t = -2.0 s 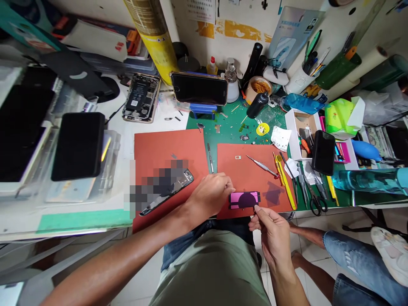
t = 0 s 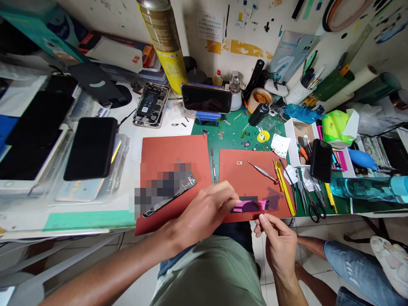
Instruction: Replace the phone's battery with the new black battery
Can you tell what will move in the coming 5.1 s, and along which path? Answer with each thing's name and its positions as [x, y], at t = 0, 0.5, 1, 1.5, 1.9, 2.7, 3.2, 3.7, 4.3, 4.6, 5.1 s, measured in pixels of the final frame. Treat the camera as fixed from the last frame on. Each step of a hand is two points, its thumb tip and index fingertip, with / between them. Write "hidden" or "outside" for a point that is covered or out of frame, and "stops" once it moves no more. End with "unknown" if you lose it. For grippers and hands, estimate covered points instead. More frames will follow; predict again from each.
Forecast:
pink and black adhesive sheet: [249, 206] [259, 233] [257, 225] [245, 206] stops
left hand: [235, 197]/[237, 208] [239, 278]/[235, 271] unknown
right hand: [260, 217]/[258, 216] [264, 217]/[265, 217] [264, 220]/[264, 219] [256, 217]/[254, 221] [256, 215]/[255, 219] [256, 213]/[255, 218] [258, 210]/[253, 220] stops

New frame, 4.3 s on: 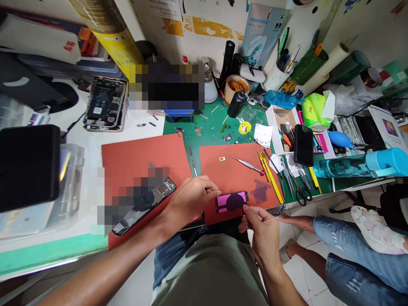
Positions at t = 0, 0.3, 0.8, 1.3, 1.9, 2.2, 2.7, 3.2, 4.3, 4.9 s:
left hand: [217, 190]/[216, 200] [217, 190]/[215, 201] [217, 191]/[216, 200] [218, 191]/[217, 199] [220, 189]/[216, 200] [220, 189]/[216, 199] [219, 189]/[215, 200] [218, 198]/[222, 194] [230, 227]/[234, 203] [229, 225]/[234, 202]
right hand: [245, 205]/[243, 214] [244, 205]/[243, 214] [243, 206]/[243, 214] [244, 206]/[243, 214] [244, 205]/[243, 214] [244, 204]/[243, 215] [244, 204]/[243, 215] [244, 204]/[242, 214] [232, 221]/[236, 197] [236, 219]/[242, 197]

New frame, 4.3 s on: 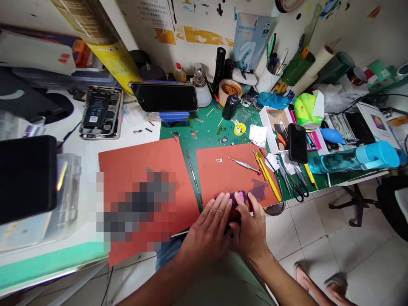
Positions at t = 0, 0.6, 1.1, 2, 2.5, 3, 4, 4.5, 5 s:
black phone battery: [235, 200] [235, 200] [235, 200] [235, 200] [219, 216] [219, 222] [223, 231] [235, 183] [234, 182]
pink and black adhesive sheet: [235, 199] [236, 199] [234, 201] [227, 203] [216, 221] [215, 227] hidden hidden hidden
left hand: [229, 227]/[233, 203] [229, 225]/[233, 202] [225, 227]/[230, 205] [220, 237]/[225, 213] [213, 233]/[213, 214] [213, 231]/[223, 229] [208, 252]/[225, 251] [196, 241]/[198, 230] [210, 257]/[215, 242]
right hand: [232, 221]/[234, 197] [235, 219]/[240, 197] [233, 219]/[238, 196] [229, 207]/[227, 194] [217, 224]/[224, 222] [216, 232]/[219, 228] [237, 215]/[225, 236] [231, 191]/[235, 191] [229, 189]/[231, 190]

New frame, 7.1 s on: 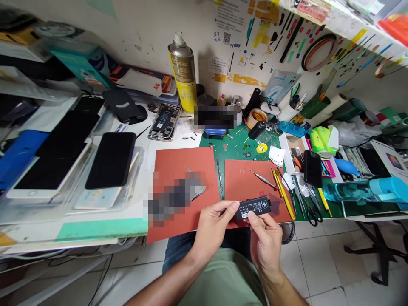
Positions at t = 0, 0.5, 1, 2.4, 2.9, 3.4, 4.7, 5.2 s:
black phone battery: [252, 208] [247, 212] [243, 215] [250, 201] [237, 211] [232, 215] [248, 215] [243, 221]
left hand: [240, 204]/[241, 203] [247, 215]/[246, 205] [248, 210]/[245, 210] [258, 284]/[260, 262] outside/[255, 288] unknown
right hand: [250, 213]/[248, 214] [244, 222]/[243, 225] [241, 226]/[241, 219] [252, 198]/[251, 201] [239, 224]/[231, 208] [229, 231]/[225, 216] [260, 212]/[252, 213] [257, 214]/[249, 217]

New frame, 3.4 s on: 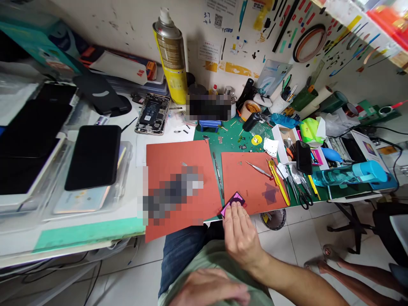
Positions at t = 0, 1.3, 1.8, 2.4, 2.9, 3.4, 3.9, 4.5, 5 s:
black phone battery: [232, 205] [249, 203] [245, 209] [246, 210] [246, 210] [244, 217] [242, 215] [249, 221] [245, 217]
pink and black adhesive sheet: [232, 205] hidden hidden hidden hidden hidden hidden [249, 221] [245, 217]
right hand: [230, 220]/[225, 207] [260, 199]/[252, 201] [257, 202]/[249, 205] [256, 207]/[249, 209] [255, 210]/[247, 210] [254, 212]/[249, 219] [249, 218]/[245, 217] [253, 207]/[249, 217] [249, 208]/[247, 218]

